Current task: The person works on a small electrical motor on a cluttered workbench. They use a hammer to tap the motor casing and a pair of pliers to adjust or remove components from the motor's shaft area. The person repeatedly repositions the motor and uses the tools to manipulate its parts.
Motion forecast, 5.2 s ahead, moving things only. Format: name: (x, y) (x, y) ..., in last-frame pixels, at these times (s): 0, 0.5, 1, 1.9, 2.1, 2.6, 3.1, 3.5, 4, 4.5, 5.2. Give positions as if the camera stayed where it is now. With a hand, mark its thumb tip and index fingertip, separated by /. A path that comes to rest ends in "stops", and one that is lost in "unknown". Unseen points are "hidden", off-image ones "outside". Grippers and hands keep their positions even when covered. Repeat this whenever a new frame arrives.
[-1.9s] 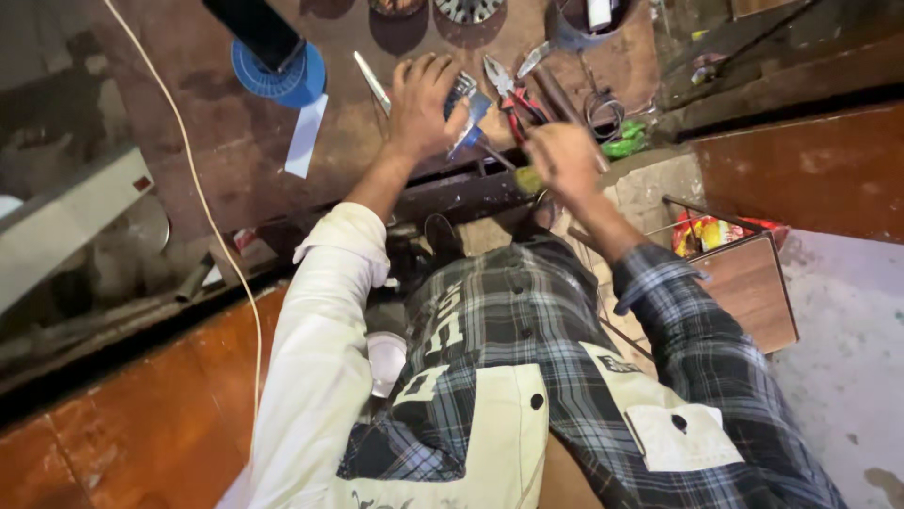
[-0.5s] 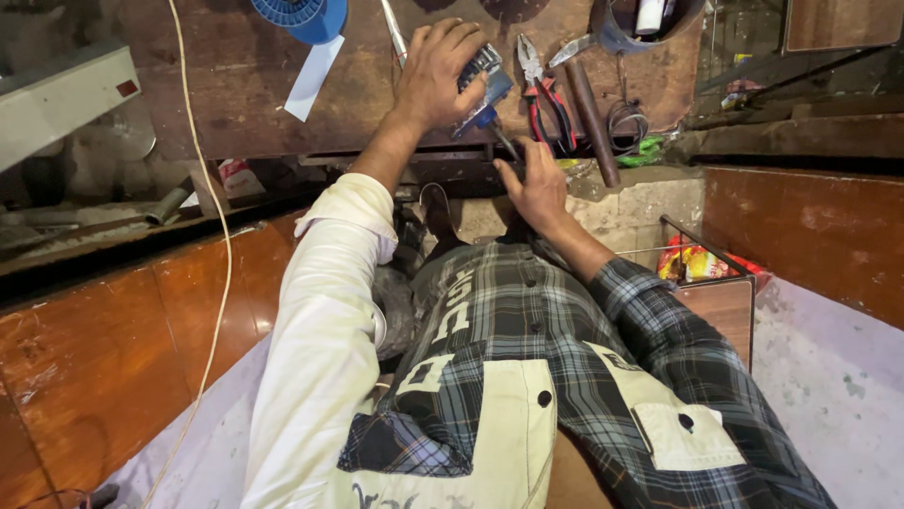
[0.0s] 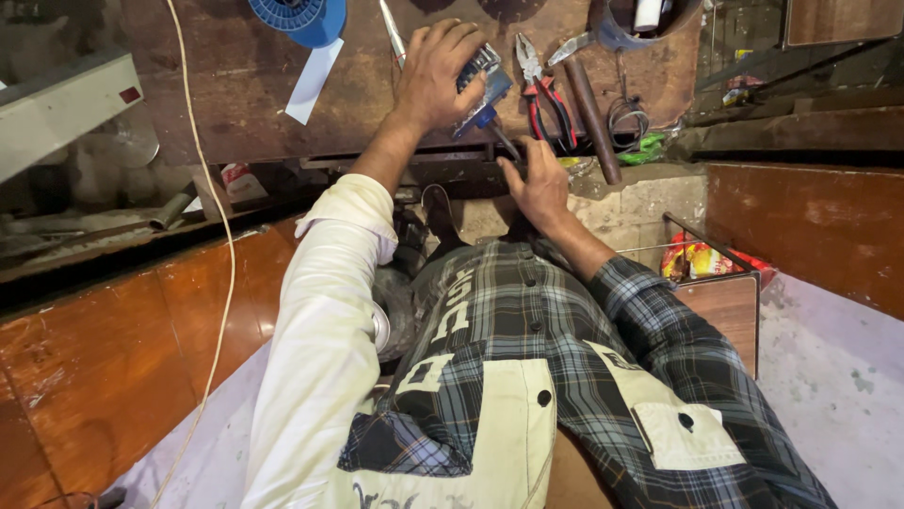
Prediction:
small electric motor with blue end cover: (477, 81) (479, 77) (479, 72) (478, 63) (483, 65) (489, 56) (486, 78) (472, 79) (475, 89) (476, 93) (483, 86)
hammer with brown handle: (586, 102) (586, 102) (582, 91) (561, 104) (530, 132) (536, 177) (594, 107) (585, 91) stops
left hand: (481, 79)/(480, 34) (481, 78)/(482, 32) (490, 100)/(482, 32) (489, 66)/(465, 7) (494, 56)/(466, 6) (499, 47)/(462, 2) (506, 99)/(481, 18) (492, 102)/(467, 34) (491, 117)/(472, 51) (495, 117)/(473, 49) (494, 61)/(415, 62)
right hand: (502, 160)/(521, 139) (505, 152)/(515, 137) (579, 130)/(604, 94) (528, 128)/(541, 108) (528, 151)/(545, 125) (531, 197)/(553, 171) (584, 138)/(595, 111) (508, 152)/(527, 127) (529, 127)/(524, 137) (511, 148)/(527, 140) (473, 156)/(498, 82)

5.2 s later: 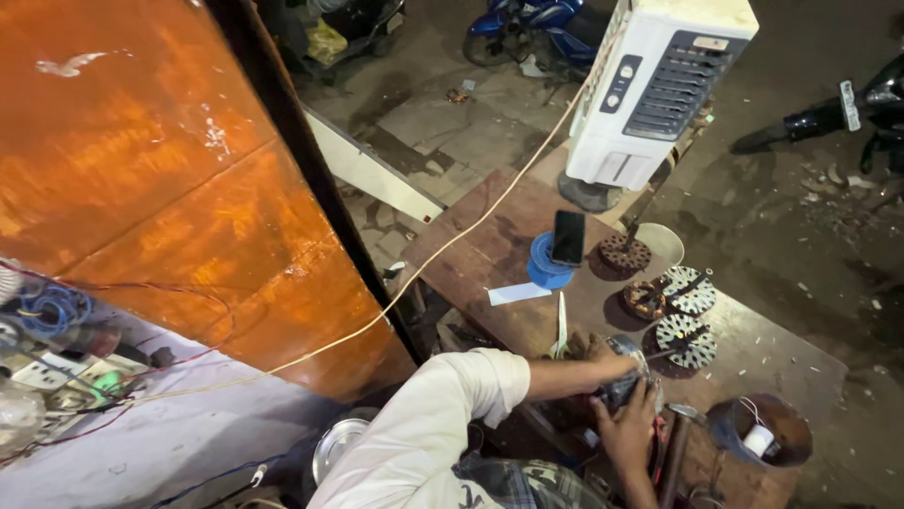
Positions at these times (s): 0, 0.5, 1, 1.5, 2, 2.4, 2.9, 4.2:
small electric motor with blue end cover: (627, 370) (627, 362) (624, 362) (624, 368) (631, 371) (640, 356) stops
red-handled pliers: (660, 424) (655, 402) (652, 397) (647, 414) (648, 417) (654, 428) (655, 426) (663, 428)
left hand: (642, 364)/(589, 324) (639, 374)/(628, 329) (640, 373)/(634, 331) (640, 375)/(633, 333) (655, 372)/(639, 336) (659, 353)/(639, 322) stops
right hand: (592, 401)/(644, 375) (636, 403)/(649, 407) (641, 394)/(643, 401) (628, 435)/(664, 421) (638, 437)/(677, 426) (660, 475)/(677, 445) (657, 477)/(679, 447) (672, 472)/(687, 439)

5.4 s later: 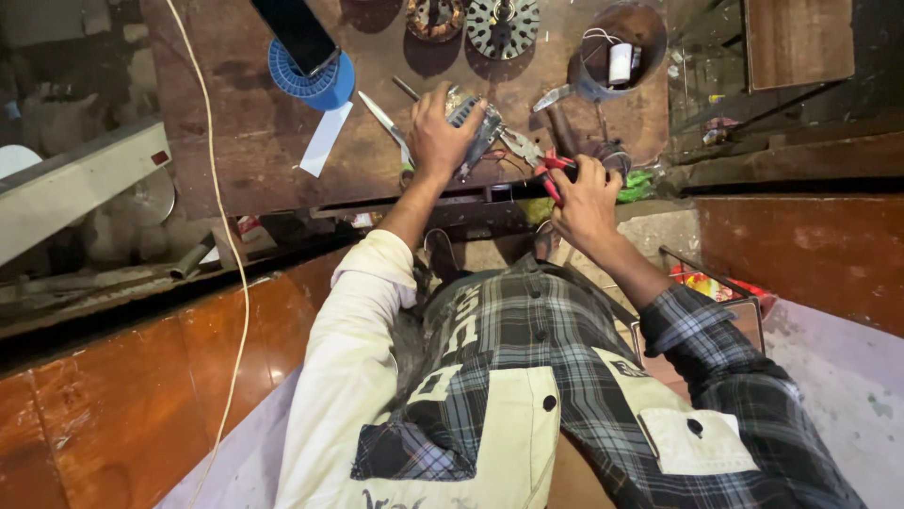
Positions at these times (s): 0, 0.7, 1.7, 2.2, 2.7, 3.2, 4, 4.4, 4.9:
red-handled pliers: (541, 160) (545, 164) (534, 175) (529, 177) (532, 184) (532, 172) (536, 180) (564, 196) (512, 195)
right hand: (562, 203)/(553, 168) (568, 202)/(571, 162) (548, 220)/(547, 178) (545, 216)/(540, 189) (540, 222)/(535, 207) (548, 216)/(547, 181) (548, 223)/(538, 213) (563, 243)/(554, 236) (534, 239)/(527, 197)

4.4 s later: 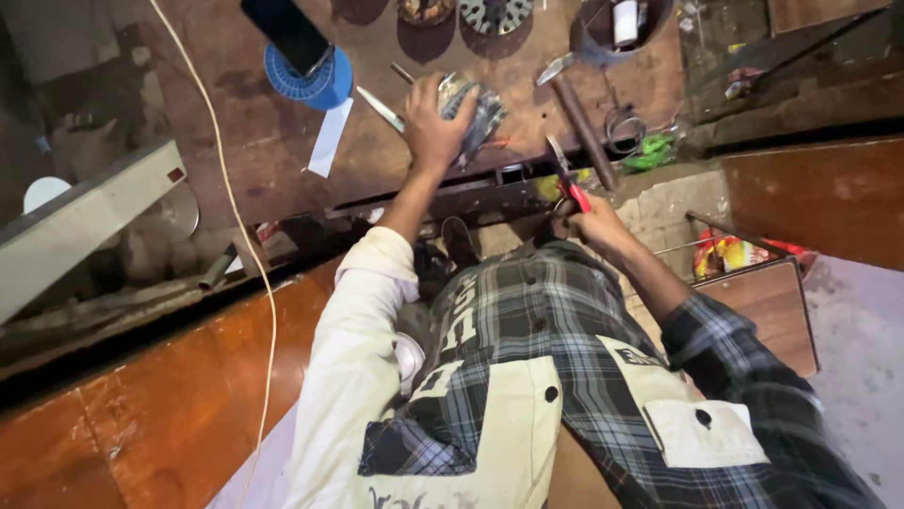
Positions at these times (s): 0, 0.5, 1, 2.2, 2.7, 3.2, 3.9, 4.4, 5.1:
red-handled pliers: (566, 178) (512, 181) (515, 188) (517, 179) (519, 180) (522, 191) (518, 182) (513, 179) (518, 186)
left hand: (473, 97)/(445, 79) (486, 90)/(433, 66) (486, 95)/(436, 69) (493, 85)/(443, 59) (495, 87)/(448, 60) unknown
right hand: (567, 226)/(558, 220) (537, 224)/(526, 182) (540, 225)/(521, 190) (535, 215)/(525, 183) (537, 219)/(528, 185) (541, 219)/(529, 210) (536, 218)/(524, 183) (537, 214)/(543, 165) (539, 217)/(529, 186)

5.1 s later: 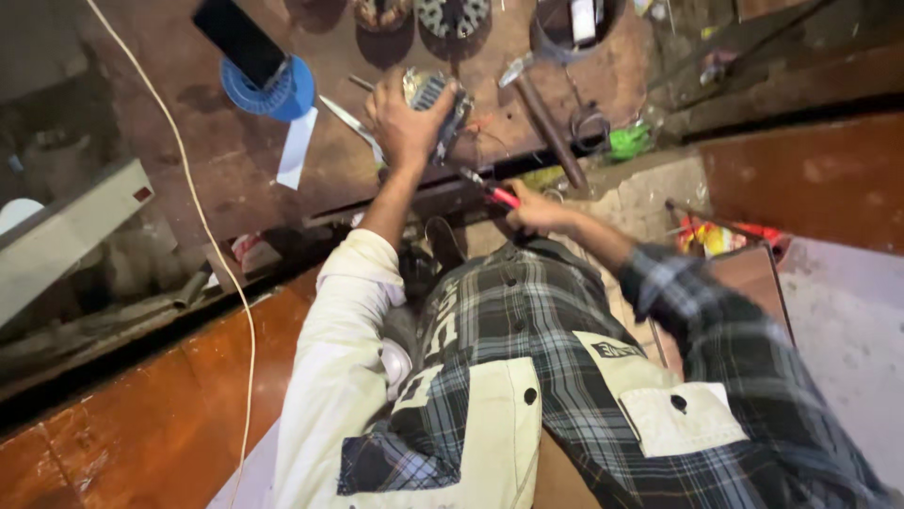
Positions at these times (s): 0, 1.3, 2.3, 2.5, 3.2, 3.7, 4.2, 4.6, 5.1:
small electric motor with blue end cover: (435, 106) (441, 107) (439, 109) (441, 118) (440, 127) (442, 123) (441, 121) (440, 132) (437, 123)
red-handled pliers: (493, 191) (506, 194) (512, 210) (550, 199) (503, 133) stops
left hand: (455, 89)/(403, 67) (459, 95)/(411, 76) (459, 100)/(408, 77) (464, 120)/(430, 75) (449, 169)/(444, 99) (467, 124)/(414, 81) (464, 126)/(415, 83) (456, 129)/(418, 91) (440, 103)/(413, 79)
right hand: (516, 221)/(505, 191) (520, 230)/(503, 195) (519, 240)/(507, 232) (540, 240)/(531, 232) (504, 172)/(525, 128) (470, 182)/(479, 155) (485, 159)/(486, 174) (553, 151)/(569, 131) (549, 160)/(563, 136)

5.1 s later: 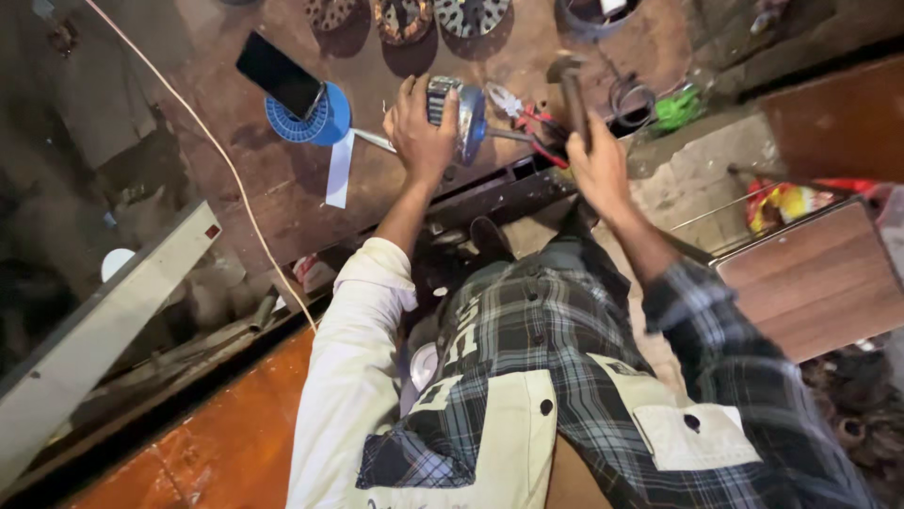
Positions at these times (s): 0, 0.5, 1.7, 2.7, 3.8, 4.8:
small electric motor with blue end cover: (452, 116) (473, 103) (478, 102) (462, 98) (456, 76) (432, 139)
hammer with brown handle: (575, 107) (553, 186) (585, 152) (562, 173) (517, 171) (553, 134)
left hand: (453, 96)/(424, 75) (467, 79)/(438, 59) (503, 121)/(444, 55) (471, 107)/(429, 49) (458, 85)/(409, 35) (447, 150)/(409, 106)
right hand: (571, 140)/(585, 114) (538, 212)/(568, 190) (578, 169)/(608, 139) (561, 188)/(588, 161) (497, 197)/(520, 167) (476, 180)/(483, 163)

